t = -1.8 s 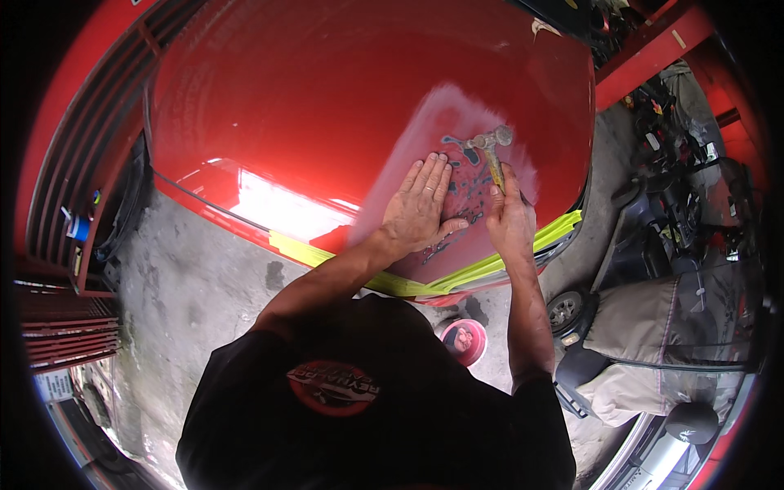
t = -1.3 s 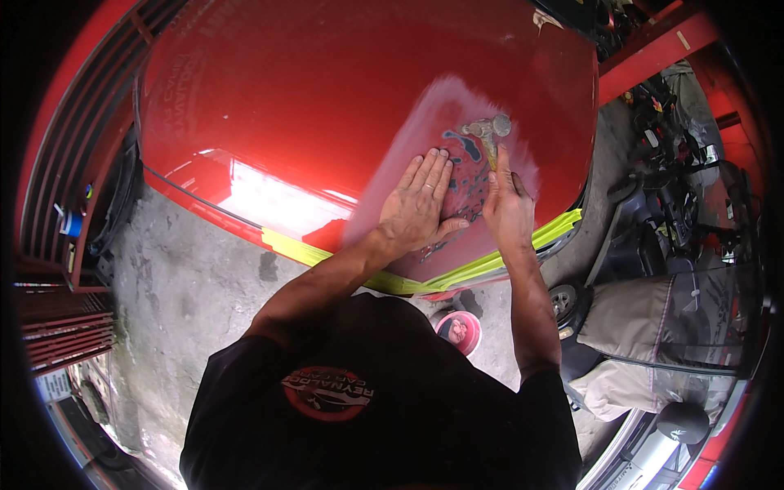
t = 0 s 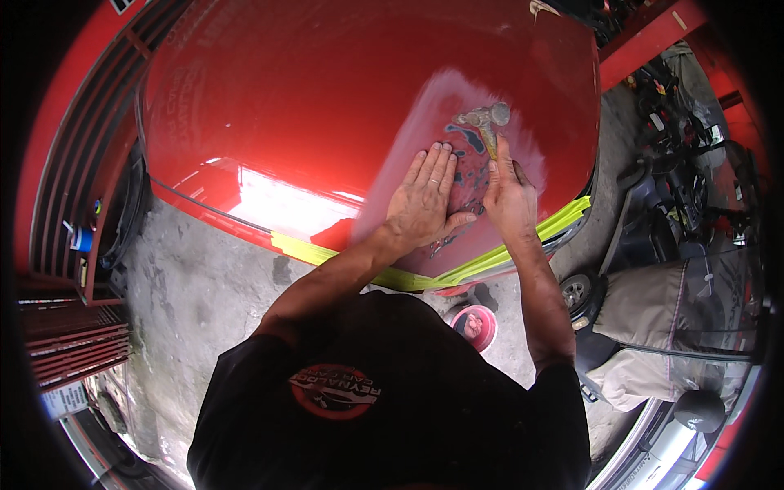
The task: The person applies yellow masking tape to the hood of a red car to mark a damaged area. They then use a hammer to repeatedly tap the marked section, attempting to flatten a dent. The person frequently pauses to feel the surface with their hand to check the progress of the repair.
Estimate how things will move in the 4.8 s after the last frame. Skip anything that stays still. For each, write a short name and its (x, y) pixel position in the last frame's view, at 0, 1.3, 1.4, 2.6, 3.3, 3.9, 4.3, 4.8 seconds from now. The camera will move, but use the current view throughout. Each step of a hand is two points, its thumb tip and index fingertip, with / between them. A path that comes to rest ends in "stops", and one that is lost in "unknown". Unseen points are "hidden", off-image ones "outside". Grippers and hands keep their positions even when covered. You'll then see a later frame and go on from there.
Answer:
hammer with yellow handle: (490, 142) (496, 149) (501, 145) (557, 180) (543, 191) (560, 224) (558, 216) (557, 226)
left hand: (474, 216)/(450, 154) (473, 218)/(449, 154) (473, 218)/(449, 154) (494, 147)/(469, 90) (476, 216)/(452, 147) unknown
right hand: (495, 165)/(501, 132) (504, 168)/(514, 137) (503, 169)/(512, 139) (549, 197)/(566, 176) (538, 207)/(553, 183) (552, 241)/(565, 221) (550, 234)/(563, 215) (548, 244)/(559, 226)

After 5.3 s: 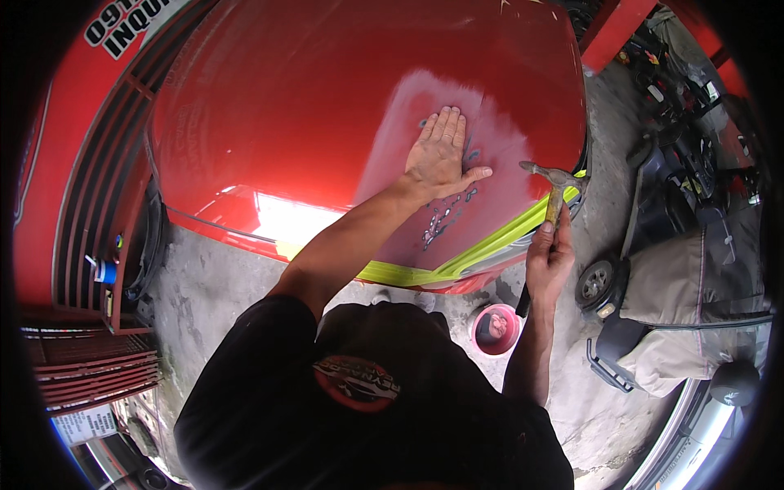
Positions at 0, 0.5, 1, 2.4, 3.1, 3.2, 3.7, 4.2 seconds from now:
hammer with yellow handle: (554, 207) (543, 201) (533, 193) (490, 128) (479, 132) (475, 131) (481, 129) (471, 137)
left hand: (488, 172)/(458, 116) (476, 203)/(451, 143) (489, 153)/(457, 101) (469, 217)/(443, 160) stops
right hand: (546, 224)/(561, 203) (536, 218)/(548, 198) (528, 207)/(541, 186) (494, 163)/(489, 117) (484, 158)/(484, 120) (484, 157)/(484, 120) (483, 157)/(483, 117) (484, 164)/(481, 122)

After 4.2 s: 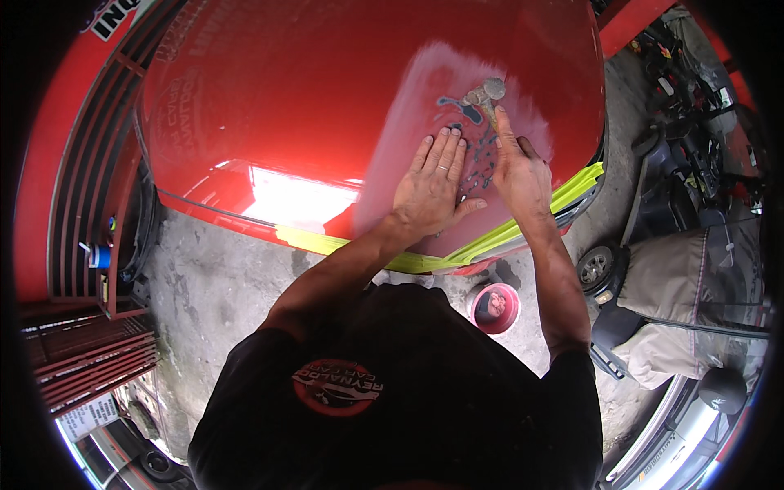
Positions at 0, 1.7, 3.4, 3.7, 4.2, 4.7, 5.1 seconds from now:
hammer with yellow handle: (492, 119) (500, 115) (565, 166) (584, 183) (568, 176) (566, 195) (556, 168)
right hand: (504, 148)/(505, 104) (504, 144)/(508, 101) (555, 185)/(578, 159) (573, 198)/(598, 176) (561, 193)/(584, 168) (556, 212)/(578, 188) (547, 187)/(566, 159)

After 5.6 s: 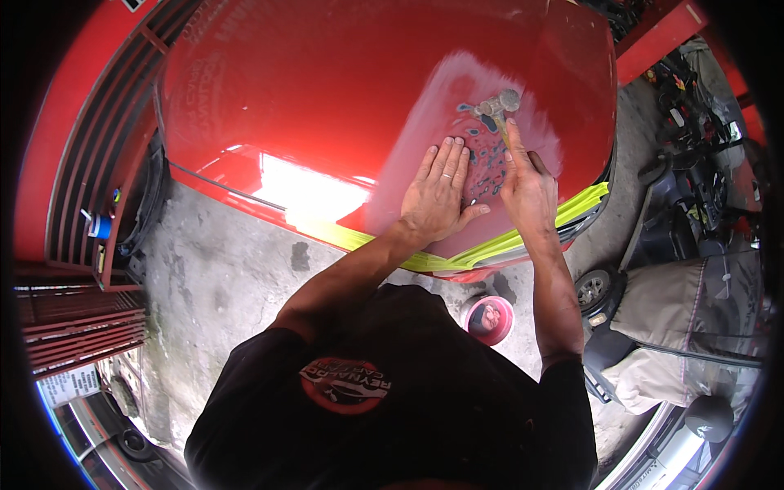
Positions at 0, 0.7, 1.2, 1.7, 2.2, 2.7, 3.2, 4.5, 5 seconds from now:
hammer with yellow handle: (503, 131) (505, 126) (512, 121) (503, 127) (504, 126) (510, 127) (588, 218) (598, 238) (593, 229)
right hand: (512, 160)/(512, 121) (515, 163)/(514, 115) (515, 159)/(518, 112) (510, 162)/(512, 117) (511, 166)/(512, 118) (511, 156)/(520, 117) (580, 230)/(597, 210) (592, 250)/(603, 231) (586, 243)/(600, 221)

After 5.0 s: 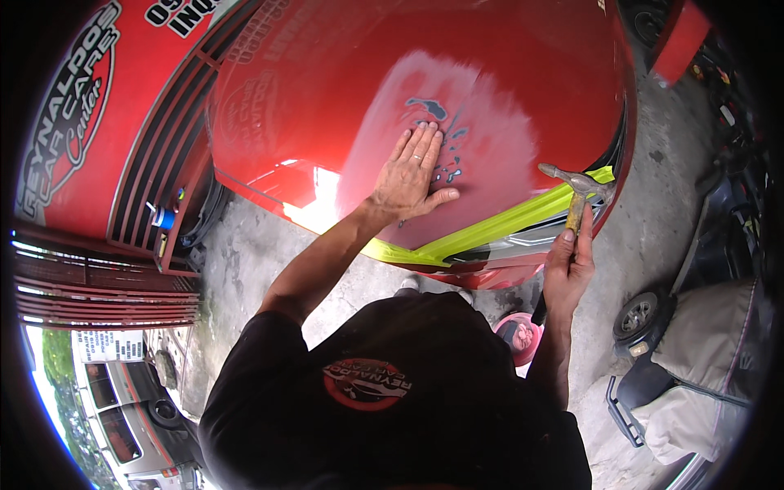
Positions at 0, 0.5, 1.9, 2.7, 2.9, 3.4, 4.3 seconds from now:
hammer with yellow handle: (575, 216) (577, 230) (473, 111) (477, 101) (476, 100) (474, 116) (557, 222)
left hand: (458, 195)/(435, 133) (483, 141)/(457, 86) unknown
right hand: (566, 233)/(585, 206) (568, 245)/(587, 219) (505, 138)/(477, 94) (500, 133)/(476, 92) (501, 134)/(477, 93) (501, 142)/(480, 101) (550, 240)/(566, 214)

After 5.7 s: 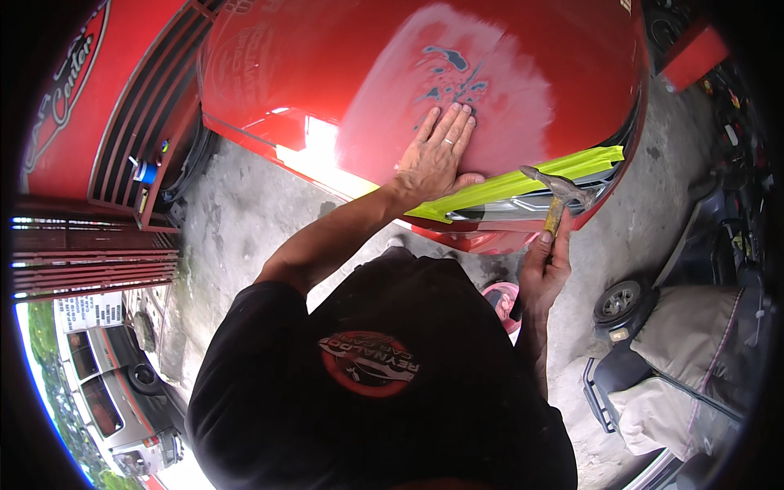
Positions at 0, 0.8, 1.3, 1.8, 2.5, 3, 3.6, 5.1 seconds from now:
hammer with yellow handle: (552, 219) (493, 195) (499, 199) (512, 199) (522, 181) (482, 165) (467, 152) (463, 152)
right hand: (545, 232)/(564, 208) (486, 209)/(500, 183) (492, 215)/(503, 195) (506, 214)/(517, 193) (514, 199)/(524, 177) (488, 184)/(482, 148) (485, 172)/(456, 140) (482, 166)/(459, 136)

